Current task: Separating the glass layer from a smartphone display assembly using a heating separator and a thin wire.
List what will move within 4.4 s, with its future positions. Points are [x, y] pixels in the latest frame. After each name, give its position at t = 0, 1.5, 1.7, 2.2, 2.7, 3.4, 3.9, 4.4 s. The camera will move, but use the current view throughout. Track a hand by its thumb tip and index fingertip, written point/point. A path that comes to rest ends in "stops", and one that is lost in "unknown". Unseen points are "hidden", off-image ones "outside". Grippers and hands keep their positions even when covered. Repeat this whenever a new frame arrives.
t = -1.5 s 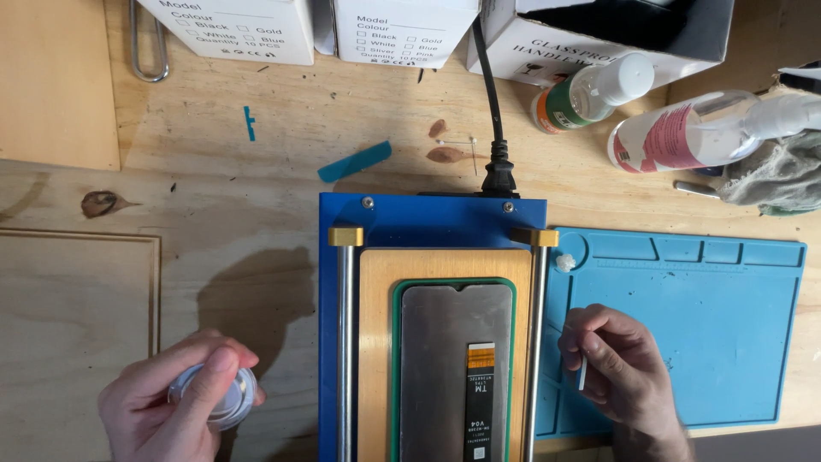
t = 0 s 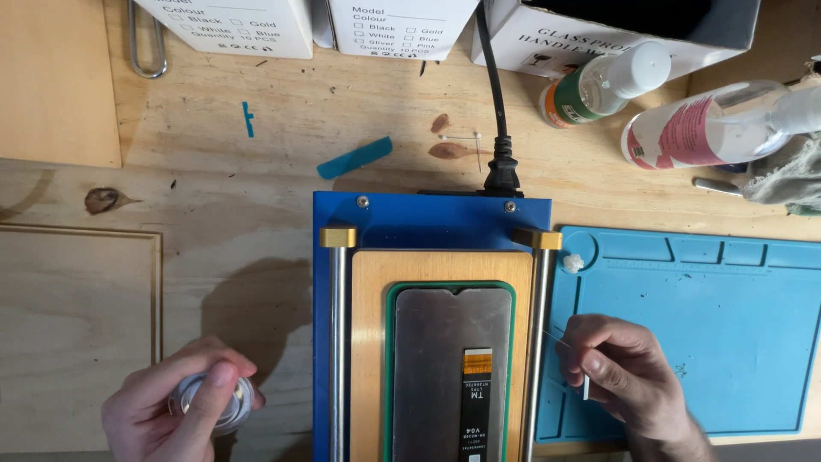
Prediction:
round wire spool: [212, 400] [235, 384] [239, 380] [251, 375] [250, 377] [244, 383] [229, 398] [201, 409]
small metal wire handle rod: [586, 382] [604, 398] [605, 402] [608, 408] [625, 392] [621, 366] [631, 341] [625, 345]
thin cutting wire: [554, 338] [561, 353] [561, 356] [562, 360] [570, 350] [577, 335] [570, 323] [567, 320]
left hand: [229, 365]/[248, 367] [245, 345]/[264, 352] [249, 341]/[266, 339] [265, 346]/[270, 337] [259, 340]/[276, 346] [268, 348]/[287, 365] [252, 362]/[271, 380] [221, 369]/[239, 383]
right hand: [587, 354]/[577, 374] [598, 367]/[590, 391] [597, 372]/[592, 394] [600, 379]/[596, 401] [631, 367]/[616, 383] [643, 348]/[626, 350] [642, 324]/[619, 331] [625, 308]/[607, 322]

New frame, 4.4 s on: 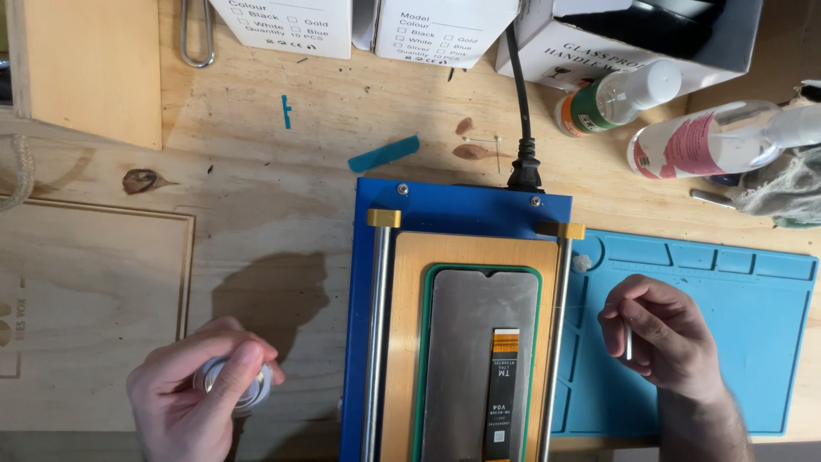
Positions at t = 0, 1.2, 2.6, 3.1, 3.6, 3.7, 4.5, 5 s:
round wire spool: [235, 382] [250, 362] [244, 384] [272, 363] [293, 350] [295, 349] [294, 363] [272, 384]
small metal wire handle rod: [629, 340] [614, 340] [637, 384] [638, 397] [641, 404] [640, 408] [642, 369] [636, 358]
thin cutting wire: [581, 309] [578, 322] [587, 335] [590, 341] [591, 345] [590, 347] [593, 326] [589, 320]
left hand: [256, 345]/[268, 361] [261, 334]/[276, 334] [253, 345]/[274, 365] [289, 330]/[304, 339] [320, 318]/[328, 330] [324, 318]/[331, 325] [319, 327]/[329, 347] [293, 347]/[308, 364]
right hand: [629, 305]/[611, 319] [611, 308]/[587, 315] [634, 345]/[623, 370] [635, 358]/[623, 384] [640, 366]/[629, 391] [638, 370]/[628, 394] [648, 335]/[636, 357] [639, 325]/[627, 342]

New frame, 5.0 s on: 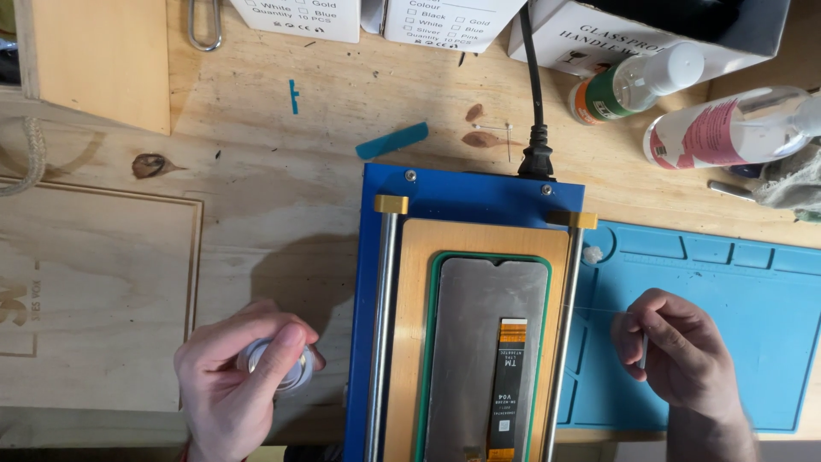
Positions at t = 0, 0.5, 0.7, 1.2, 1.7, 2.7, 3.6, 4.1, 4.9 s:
round wire spool: [276, 366] [254, 382] [244, 387] [224, 394] [232, 380] [264, 364] [302, 350] [297, 353] [278, 370]
small metal wire handle rod: [644, 349] [628, 345] [623, 344] [612, 339] [614, 362] [623, 382] [634, 399] [622, 376] [624, 345]
thin cutting wire: [597, 309] [587, 306] [584, 305] [576, 307] [580, 319] [586, 331] [593, 344] [590, 336] [592, 320]
left hand: [296, 330]/[311, 347] [273, 344]/[287, 357] [261, 349]/[276, 365] [238, 354]/[255, 365] [241, 341]/[263, 360] [277, 326]/[296, 341] [323, 318]/[333, 332] [319, 320]/[332, 334] [301, 335]/[314, 353]
right hand: [648, 316]/[635, 333] [631, 313]/[619, 330] [625, 312]/[611, 325] [616, 315]/[607, 338] [616, 330]/[604, 356] [625, 349]/[614, 372] [634, 364]/[624, 390] [635, 354]/[616, 368] [639, 328]/[624, 329]

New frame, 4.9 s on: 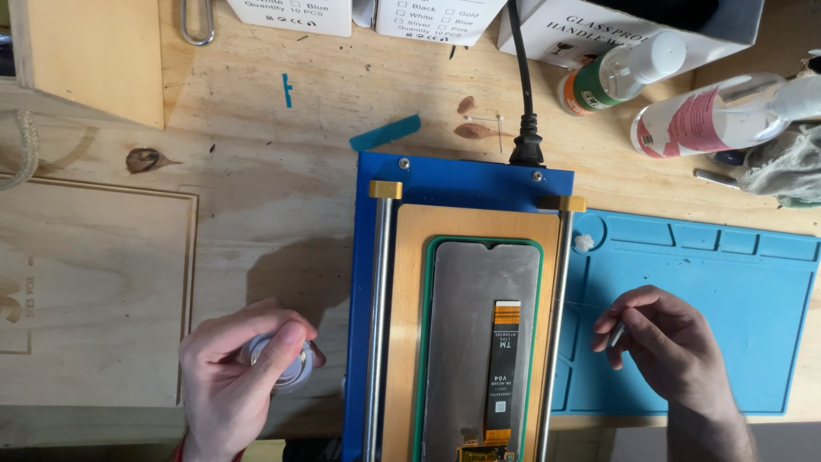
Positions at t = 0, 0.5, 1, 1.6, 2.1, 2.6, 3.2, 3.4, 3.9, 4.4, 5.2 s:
round wire spool: [277, 361] [261, 370] [238, 383] [230, 386] [242, 365] [249, 351] [263, 348] [268, 343] [278, 337] [281, 347] [256, 371]
small metal wire handle rod: [617, 332] [612, 323] [612, 315] [608, 296] [614, 357] [617, 372] [622, 386] [624, 390] [630, 390] [625, 359] [611, 342]
thin cutting wire: [585, 305] [579, 298] [577, 289] [577, 280] [573, 309] [572, 320] [579, 329] [581, 331] [584, 337] [590, 321] [578, 310]
left hand: [299, 325]/[312, 344] [280, 337]/[296, 353] [256, 347]/[271, 362] [248, 353]/[262, 364] [257, 333]/[274, 346] [266, 320]/[282, 333] [281, 316]/[296, 325] [287, 312]/[303, 319] [302, 307]/[313, 317] [301, 311]/[314, 329] [276, 339]/[292, 347]
right hand: [631, 315]/[617, 317] [619, 297]/[607, 301] [614, 281]/[608, 292] [613, 265]/[607, 273] [614, 322]/[607, 337] [613, 337]/[611, 353] [621, 352]/[616, 367] [623, 356]/[619, 370] [626, 360]/[623, 374] [638, 342]/[628, 343] [621, 314]/[616, 325]

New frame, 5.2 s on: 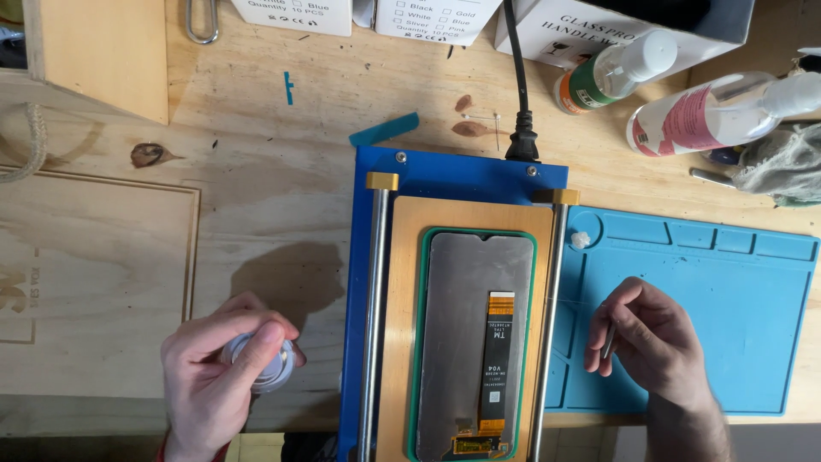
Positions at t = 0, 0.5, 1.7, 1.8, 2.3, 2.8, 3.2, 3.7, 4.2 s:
round wire spool: [259, 361] [229, 373] [257, 350] [260, 349] [279, 345] [276, 352] [264, 368] [242, 389] [243, 372]
small metal wire handle rod: [609, 339] [596, 347] [617, 386] [618, 387] [624, 393] [623, 363] [613, 346] [591, 347] [611, 362]
thin cutting wire: [576, 304] [565, 305] [577, 331] [578, 331] [584, 337] [582, 320] [575, 312] [564, 312] [570, 320]
left hand: [279, 329]/[295, 339] [243, 343]/[259, 352] [271, 320]/[293, 335] [275, 320]/[297, 332] [294, 319]/[315, 326] [295, 318]/[309, 334] [283, 335]/[298, 352] [257, 357]/[274, 364] [256, 340]/[274, 351]
right hand: [620, 311]/[614, 322] [606, 318]/[596, 330] [613, 354]/[610, 367] [616, 355]/[611, 371] [623, 360]/[619, 373] [630, 335]/[623, 349] [622, 319]/[617, 334] [598, 328]/[575, 334] [615, 332]/[608, 353]

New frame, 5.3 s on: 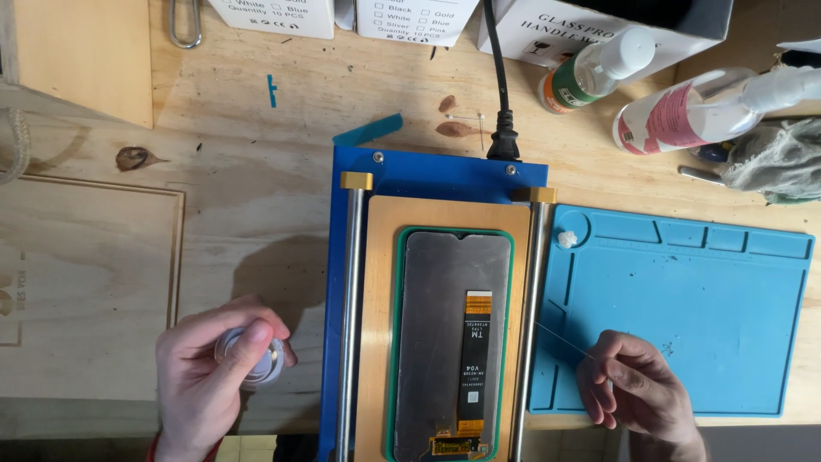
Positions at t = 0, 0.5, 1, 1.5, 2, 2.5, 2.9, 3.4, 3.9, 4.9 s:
round wire spool: [250, 357] [264, 352] [251, 368] [209, 395] [216, 386] [224, 381] [239, 372] [259, 358] [262, 363] [223, 397]
small metal wire handle rod: [608, 389] [607, 379] [598, 364] [582, 355] [597, 362] [594, 378] [603, 388] [610, 391] [605, 369] [587, 350]
thin cutting wire: [563, 339] [563, 335] [557, 323] [548, 306] [549, 323] [552, 332] [562, 341] [566, 345] [564, 330] [554, 316]
left hand: [264, 327]/[285, 335] [280, 320]/[291, 338] [268, 335]/[285, 348] [224, 364]/[243, 366] [227, 356]/[247, 363] [237, 349]/[256, 360] [254, 340]/[276, 349] [273, 328]/[294, 342] [279, 330]/[296, 346] [236, 365]/[256, 374]
right hand: [608, 362]/[602, 382] [610, 353]/[602, 368] [606, 334]/[603, 344] [590, 323]/[575, 315] [597, 328]/[592, 353] [589, 347]/[588, 370] [598, 356]/[598, 381] [610, 362]/[606, 384] [616, 350]/[607, 367] [593, 322]/[585, 340]

